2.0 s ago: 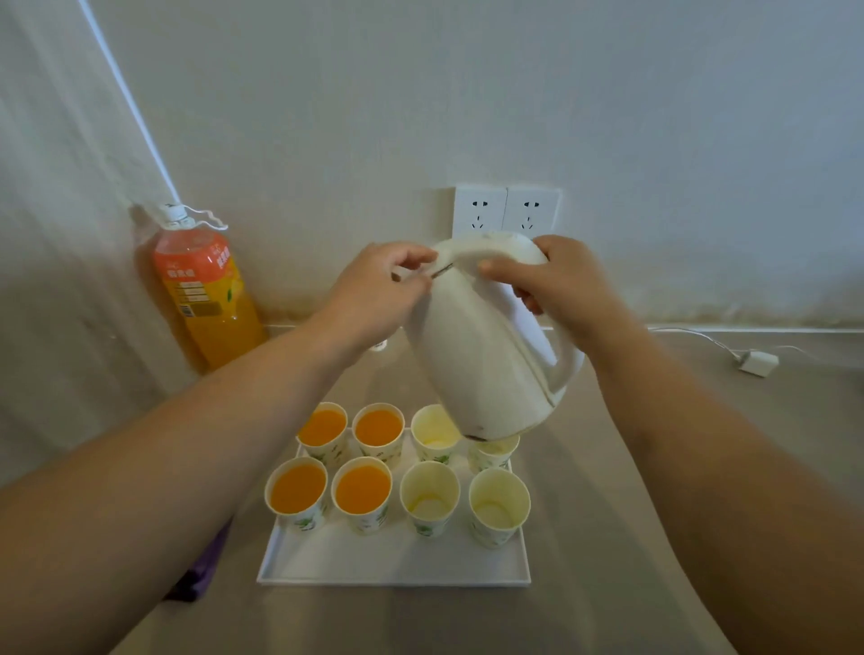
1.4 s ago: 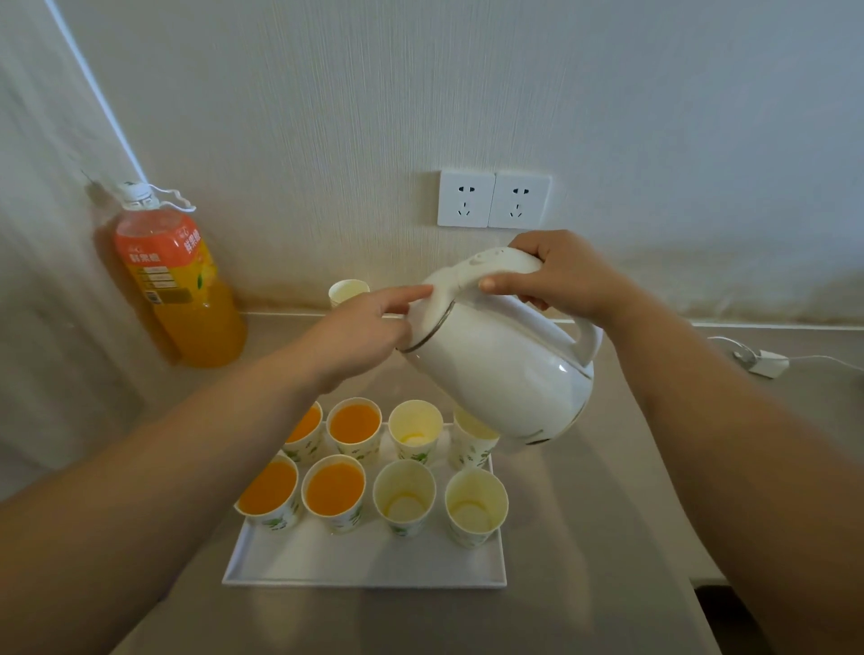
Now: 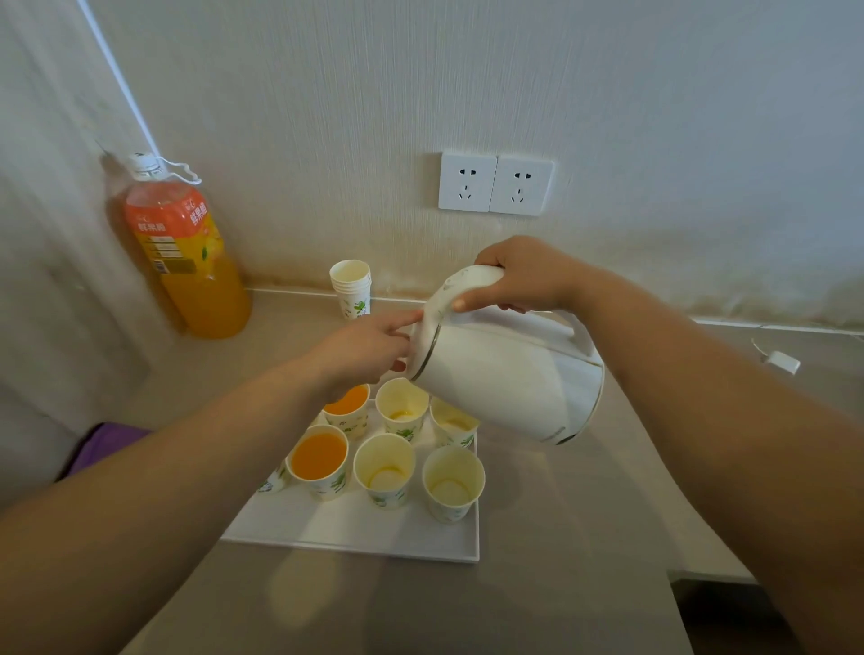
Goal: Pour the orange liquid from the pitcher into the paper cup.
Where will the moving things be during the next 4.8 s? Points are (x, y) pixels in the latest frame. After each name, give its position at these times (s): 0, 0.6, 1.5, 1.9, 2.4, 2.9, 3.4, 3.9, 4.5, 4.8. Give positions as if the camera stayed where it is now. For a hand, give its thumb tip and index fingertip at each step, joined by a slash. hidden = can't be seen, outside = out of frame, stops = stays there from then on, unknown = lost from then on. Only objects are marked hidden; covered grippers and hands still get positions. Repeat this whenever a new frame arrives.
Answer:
left hand: (417, 344)/(433, 308) (406, 361)/(428, 314) (404, 360)/(423, 316) (400, 361)/(421, 319) (400, 356)/(418, 314) (398, 356)/(415, 314) (398, 359)/(414, 317) (405, 353)/(415, 317) stops
right hand: (453, 306)/(482, 296) (426, 313)/(459, 300) (418, 309)/(449, 293) (418, 306)/(447, 291) (420, 305)/(451, 289) (416, 303)/(449, 288) (414, 305)/(447, 289) (414, 304)/(449, 289) (409, 303)/(447, 288) (405, 302)/(444, 286)

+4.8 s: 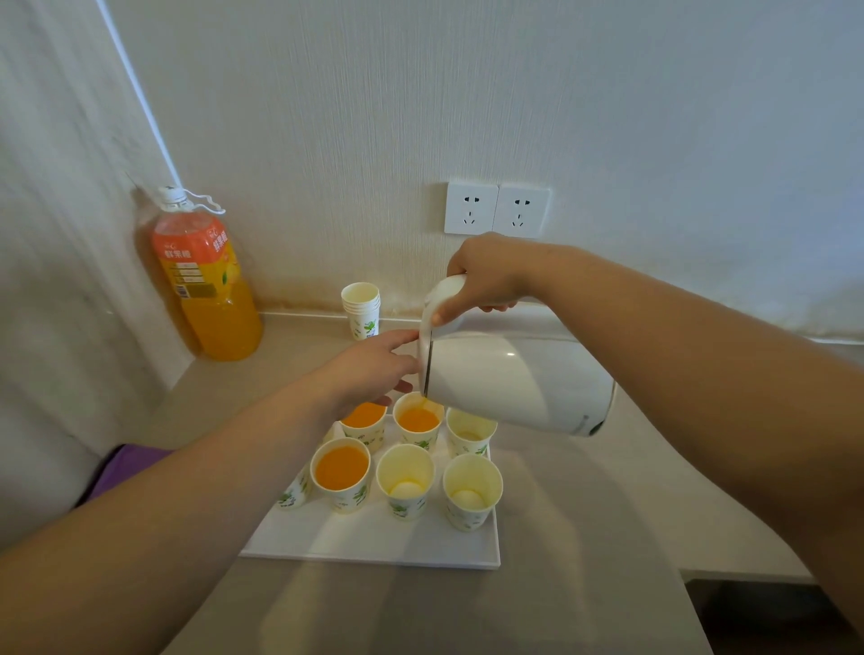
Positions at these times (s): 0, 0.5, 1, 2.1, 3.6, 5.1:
white electric kettle: (517, 371) (516, 368) (514, 368) (511, 361) (510, 363) (563, 387)
left hand: (427, 363)/(430, 330) (425, 361)/(428, 328) (421, 359)/(427, 328) (423, 353)/(425, 326) (414, 351)/(418, 319) (464, 370)/(471, 348)
right hand: (429, 315)/(461, 301) (425, 313)/(457, 296) (423, 313)/(456, 294) (419, 310)/(451, 286) (432, 303)/(456, 289) (467, 311)/(487, 311)

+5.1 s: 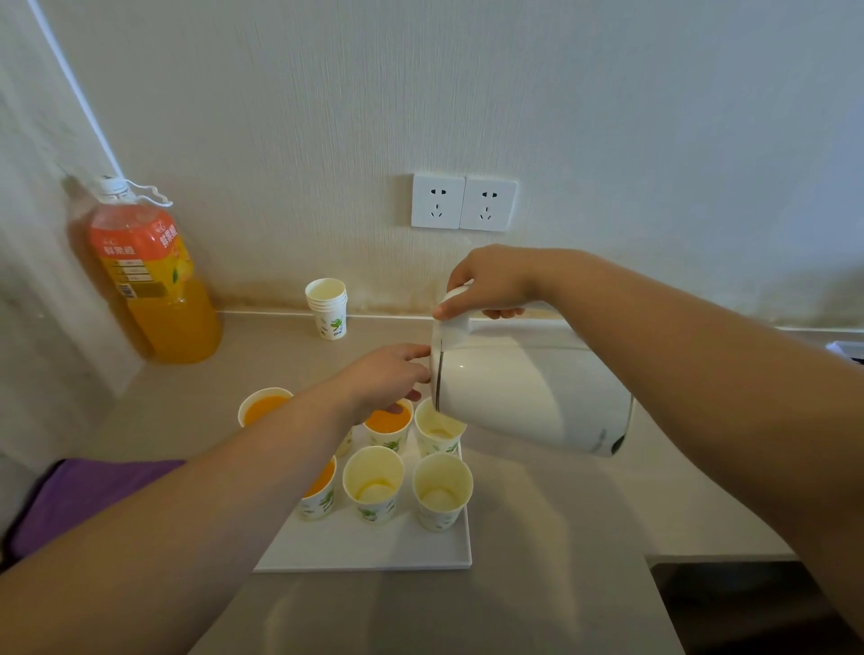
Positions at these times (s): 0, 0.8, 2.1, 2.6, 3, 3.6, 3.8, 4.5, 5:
white electric kettle: (531, 384) (531, 379) (511, 370) (512, 373) (516, 382) (420, 287) (285, 285) (82, 387) (188, 377)
left hand: (431, 369)/(438, 346) (434, 369)/(441, 353) (418, 370)/(425, 360) (420, 372)/(428, 364) (424, 367)/(431, 343) (317, 187)/(336, 171) (189, 152)/(226, 193) (11, 308)/(27, 317) (95, 350)/(132, 347)
right hand: (432, 308)/(453, 308) (419, 312)/(451, 312) (391, 320)/(434, 311) (391, 321)/(433, 314) (418, 305)/(450, 305) (414, 133)/(430, 187) (244, 159)/(254, 193) (4, 376)/outside (180, 308)/(181, 292)

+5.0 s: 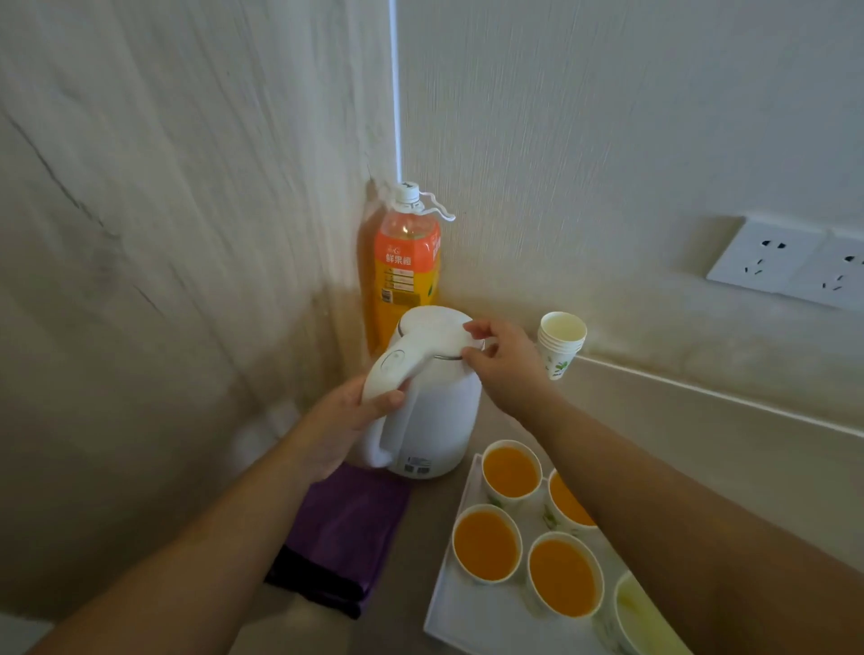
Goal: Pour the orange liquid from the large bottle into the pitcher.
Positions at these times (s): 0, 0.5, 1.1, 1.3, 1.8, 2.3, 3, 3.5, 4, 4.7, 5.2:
large orange juice bottle: (406, 281) (406, 281) (406, 281) (406, 281) (406, 281) (407, 281) (447, 292) (454, 297) stops
white bottle cap: (408, 190) (408, 190) (408, 190) (408, 190) (408, 190) hidden hidden (458, 202) hidden hidden (460, 194)
left hand: (416, 395)/(414, 376) (389, 406)/(396, 392) (422, 361)/(413, 327) (422, 365)/(405, 315) (365, 269)/(379, 278) (451, 236)/(418, 211) (464, 271)/(454, 227) (463, 276)/(463, 229) stops
right hand: (465, 344)/(463, 323) (442, 360)/(437, 333) (448, 339)/(446, 322) (451, 335)/(447, 309) (452, 263)/(455, 249) (388, 186)/(404, 172) (430, 188)/(471, 207) (449, 210)/(449, 198) (437, 191)/(479, 204) (431, 187)/(476, 197) (466, 204)/(439, 198)

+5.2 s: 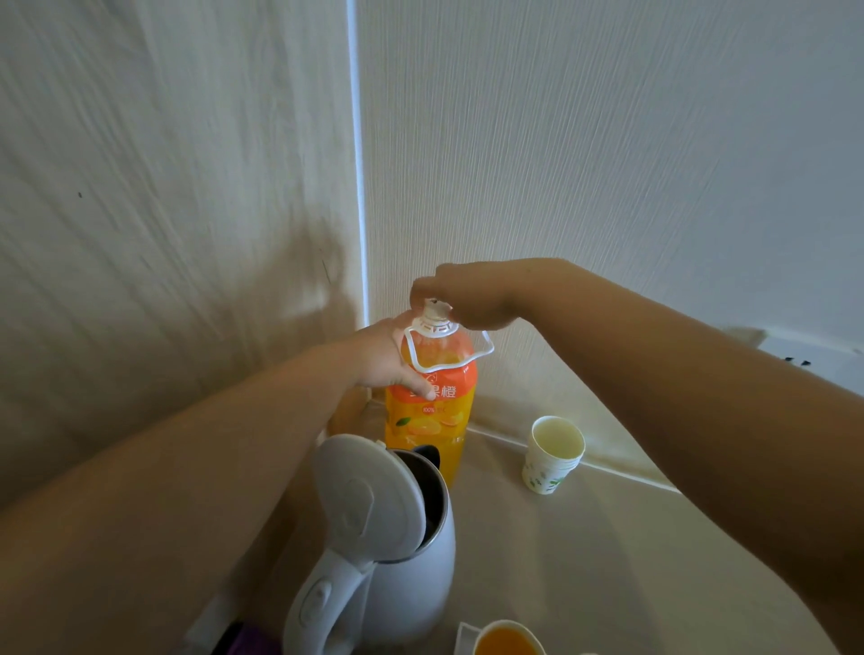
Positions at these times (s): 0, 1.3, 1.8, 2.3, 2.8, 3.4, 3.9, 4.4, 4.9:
large orange juice bottle: (429, 401) (429, 403) (429, 403) (442, 316) (611, 364) (709, 547) (690, 581) (654, 571) (630, 559)
white bottle cap: (436, 301) (495, 509) (498, 516) (498, 516) (498, 516) (498, 516) hidden hidden hidden
left hand: (445, 402)/(441, 333) (439, 397)/(440, 328) (441, 398)/(437, 328) (461, 300)/(446, 210) (682, 277)/(650, 127) (646, 506)/(557, 318) (688, 618)/(598, 473) (611, 594)/(526, 480) (570, 580)/(491, 486)
right hand: (444, 311)/(411, 299) (489, 521)/(487, 492) (456, 431)/(485, 383) (444, 375)/(487, 296) (631, 465)/(631, 321) (729, 646)/(706, 463) (698, 647)/(676, 481) (672, 650)/(633, 476) (655, 639)/(611, 473)

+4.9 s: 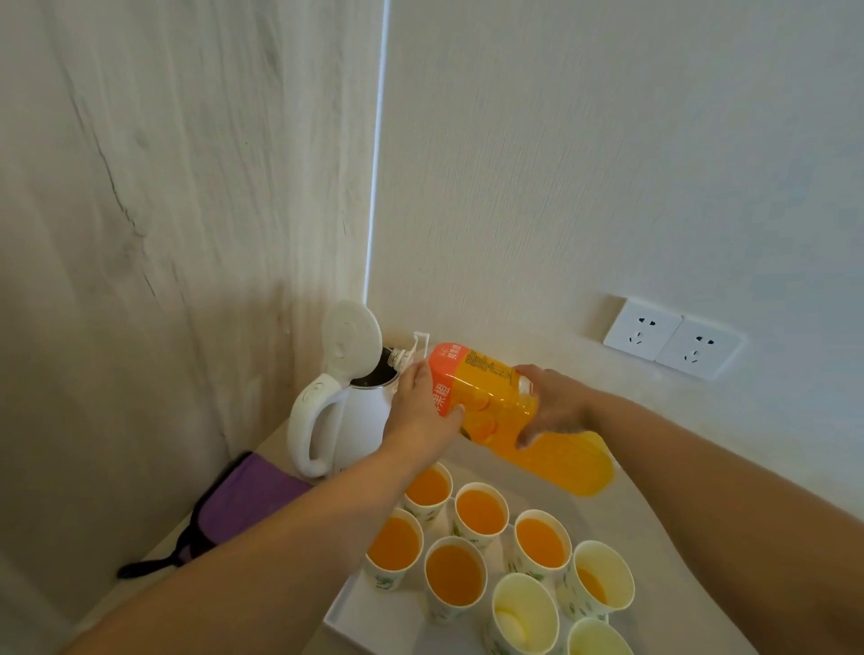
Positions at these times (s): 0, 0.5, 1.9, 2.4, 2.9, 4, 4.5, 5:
right hand: (510, 447)/(507, 367) (517, 439)/(509, 359) (518, 430)/(507, 348) stops

